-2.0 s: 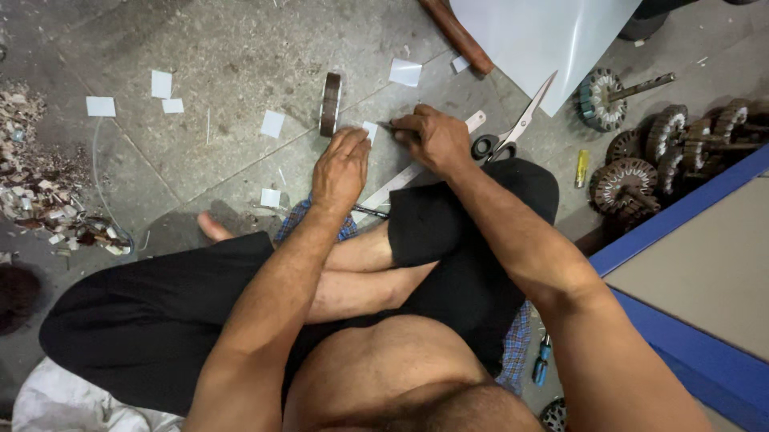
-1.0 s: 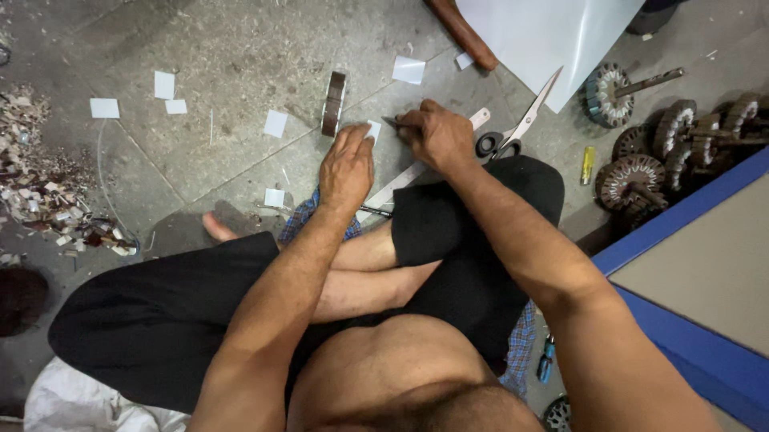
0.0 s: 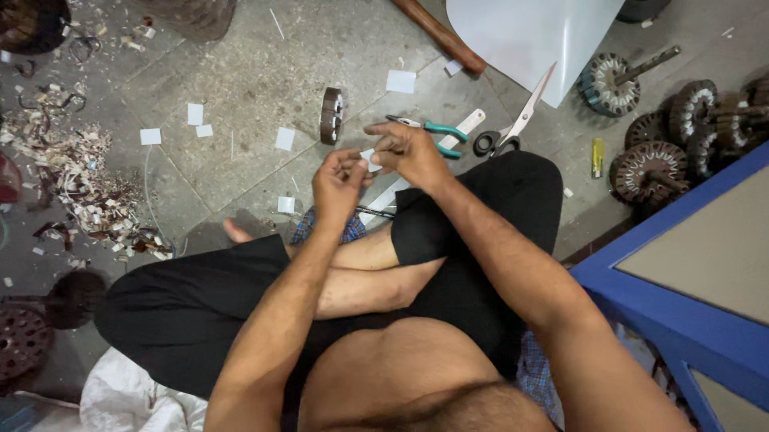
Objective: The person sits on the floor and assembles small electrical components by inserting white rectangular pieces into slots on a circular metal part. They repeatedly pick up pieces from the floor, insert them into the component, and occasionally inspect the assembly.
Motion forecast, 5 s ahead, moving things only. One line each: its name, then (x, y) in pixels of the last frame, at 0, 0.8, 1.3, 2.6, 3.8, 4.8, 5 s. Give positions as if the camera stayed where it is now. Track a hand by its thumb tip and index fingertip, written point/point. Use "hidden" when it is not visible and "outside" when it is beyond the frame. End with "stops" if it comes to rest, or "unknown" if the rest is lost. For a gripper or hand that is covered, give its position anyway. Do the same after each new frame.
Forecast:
small white rectangular piece: (370, 158) (355, 139) (341, 121) hidden hidden hidden hidden
left hand: (364, 161)/(360, 150) (303, 140)/(301, 137) (316, 129)/(319, 117) (316, 133)/(321, 123) (337, 151)/(325, 133) (317, 131)/(318, 127) (317, 131)/(319, 128)
right hand: (377, 161)/(372, 143) (357, 144)/(357, 131) (347, 129)/(344, 121) (342, 131)/(341, 126) (342, 136)/(339, 128) (338, 125)/(342, 126) (338, 125)/(341, 127)

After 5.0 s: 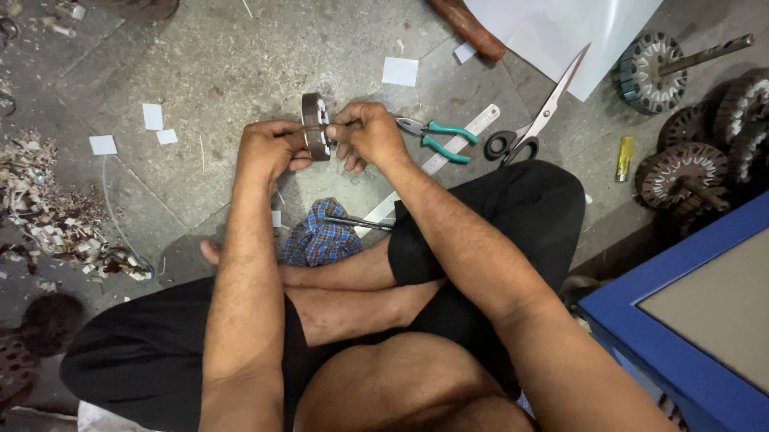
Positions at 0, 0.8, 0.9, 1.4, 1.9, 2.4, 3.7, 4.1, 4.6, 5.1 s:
brown slotted metal stator core: (315, 126) (315, 121) (316, 121) (328, 124) (321, 123) (320, 126) (306, 109) (297, 99) (304, 110) (304, 120)
left hand: (307, 134)/(310, 129) (303, 138)/(305, 130) (313, 153)/(311, 136) (340, 163)/(325, 141) (316, 160)/(312, 132) (316, 142)/(309, 122) (315, 141)/(303, 117) (303, 116)/(289, 93) (314, 123)/(299, 112) (310, 152)/(296, 134)
right hand: (331, 130)/(335, 130) (338, 127)/(335, 123) (339, 136)/(334, 129) (348, 147)/(338, 135) (350, 132)/(344, 121) (344, 127)/(337, 101) (334, 144)/(325, 119) (332, 149)/(326, 139) (295, 176)/(298, 168) (294, 191)/(294, 184)

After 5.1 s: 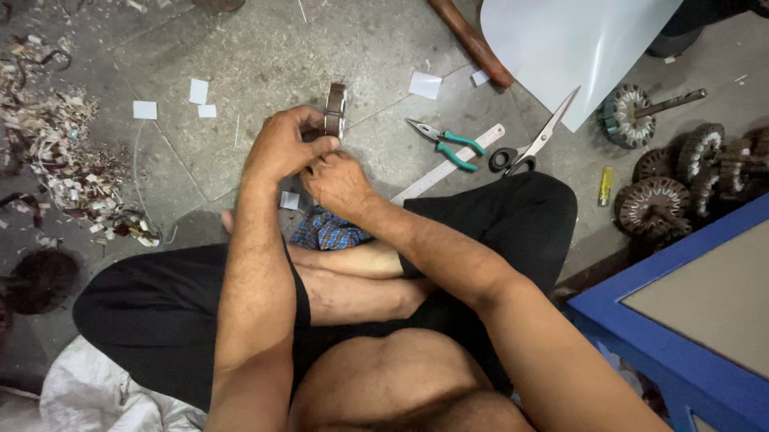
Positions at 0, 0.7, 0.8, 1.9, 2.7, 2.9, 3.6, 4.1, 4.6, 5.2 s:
brown slotted metal stator core: (335, 112) (326, 107) (325, 106) (329, 103) (294, 236) stops
small white rectangular piece: hidden (294, 179) (294, 179) (310, 175) (358, 205) (361, 248) (379, 314) (379, 320) (382, 332) (382, 354)
left hand: (334, 143)/(323, 126) (310, 88)/(308, 116) (309, 87)/(309, 118) (321, 106)/(316, 89) (338, 216)/(338, 192) (342, 246)/(345, 231) (369, 310)/(375, 298) (372, 319)/(376, 307) (371, 334)/(373, 320) (375, 356)/(369, 341)
right hand: (311, 180)/(310, 174) (311, 181)/(303, 168) (313, 182)/(299, 167) (321, 183)/(307, 167) (371, 216)/(368, 182) (379, 278)/(375, 245) (394, 319)/(387, 308) (391, 324)/(385, 310) (398, 318)/(393, 309) (392, 342)/(393, 333)

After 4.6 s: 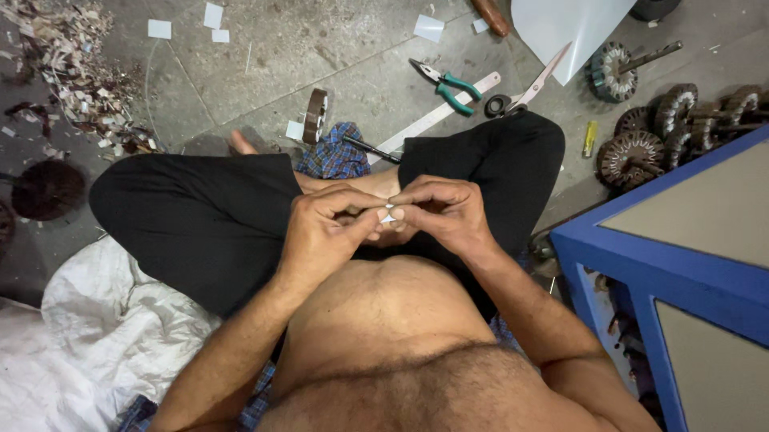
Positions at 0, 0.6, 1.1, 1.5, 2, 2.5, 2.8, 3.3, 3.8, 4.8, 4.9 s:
small white rectangular piece: (388, 215) (392, 211) (390, 194) (392, 190) (407, 183) (406, 169) (399, 174) (393, 178) (374, 175) (341, 152) (342, 159)
left hand: (379, 211)/(381, 198) (387, 209)/(382, 194) (383, 194)/(375, 179) (381, 188)/(378, 176) (395, 187)/(396, 173) (385, 181)/(388, 162) (384, 183)/(387, 165) (379, 187)/(381, 170) (355, 191)/(354, 174) (330, 171)/(327, 142) (326, 173)/(324, 152)
right hand: (401, 211)/(397, 202) (400, 209)/(402, 198) (401, 192)/(401, 181) (405, 184)/(404, 175) (415, 177)/(417, 170) (414, 177)/(417, 157) (408, 182)/(407, 165) (400, 180)/(402, 169) (380, 183)/(380, 164) (365, 147)/(367, 134) (364, 153)/(359, 138)

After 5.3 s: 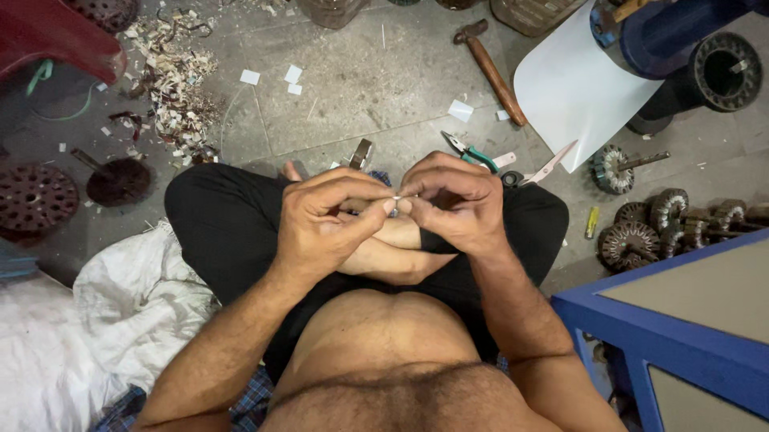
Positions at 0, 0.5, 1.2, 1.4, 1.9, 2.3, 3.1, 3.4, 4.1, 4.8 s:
small white rectangular piece: (395, 205) (401, 208) (404, 205) (404, 201) (404, 202) (395, 200) (395, 205) (399, 202) (431, 162) (431, 142)
left hand: (384, 207)/(385, 195) (390, 212)/(390, 200) (393, 210)/(393, 196) (390, 208)/(392, 193) (389, 212)/(388, 200) (386, 208)/(382, 196) (383, 210)/(383, 199) (385, 202)/(386, 193) (416, 171)/(417, 161) (423, 158)/(427, 150)
right hand: (405, 204)/(407, 193) (406, 211)/(408, 199) (408, 203)/(412, 196) (420, 197)/(421, 192) (416, 210)/(417, 197) (407, 198)/(406, 187) (408, 205)/(408, 199) (416, 200)/(416, 192) (460, 170)/(461, 158) (463, 163)/(461, 144)

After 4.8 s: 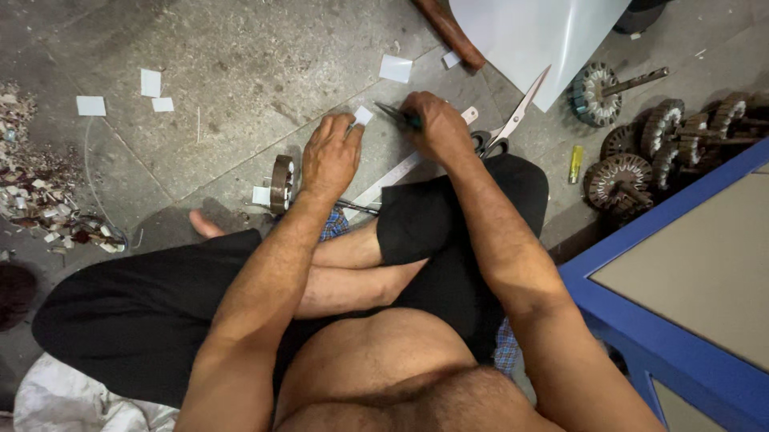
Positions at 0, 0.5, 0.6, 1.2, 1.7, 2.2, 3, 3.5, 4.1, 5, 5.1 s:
teal-handled pliers: (408, 119) (387, 130) (384, 132) (395, 126) (388, 138) (386, 146) (432, 139) stops
small white rectangular piece: (363, 116) (363, 114) (363, 117) (368, 117) (368, 118) (370, 123) (366, 118) (371, 172) (379, 255) (389, 309) (385, 307)
left hand: (358, 140)/(360, 128) (362, 145)/(363, 129) (363, 142)/(363, 128) (362, 138)/(364, 129) (363, 136)/(363, 130) (356, 139)/(364, 130) (351, 147)/(363, 128) (350, 197)/(350, 174) (377, 267)/(380, 245) (377, 303)/(379, 289) (374, 302)/(376, 287)
right hand: (411, 131)/(404, 107) (394, 141)/(382, 127) (393, 142)/(381, 129) (398, 137)/(391, 124) (392, 148)/(386, 138) (392, 153)/(385, 144) (379, 137)/(378, 113) (358, 137)/(358, 127) (384, 243)/(382, 226) (403, 315)/(396, 306) (401, 319)/(396, 308)

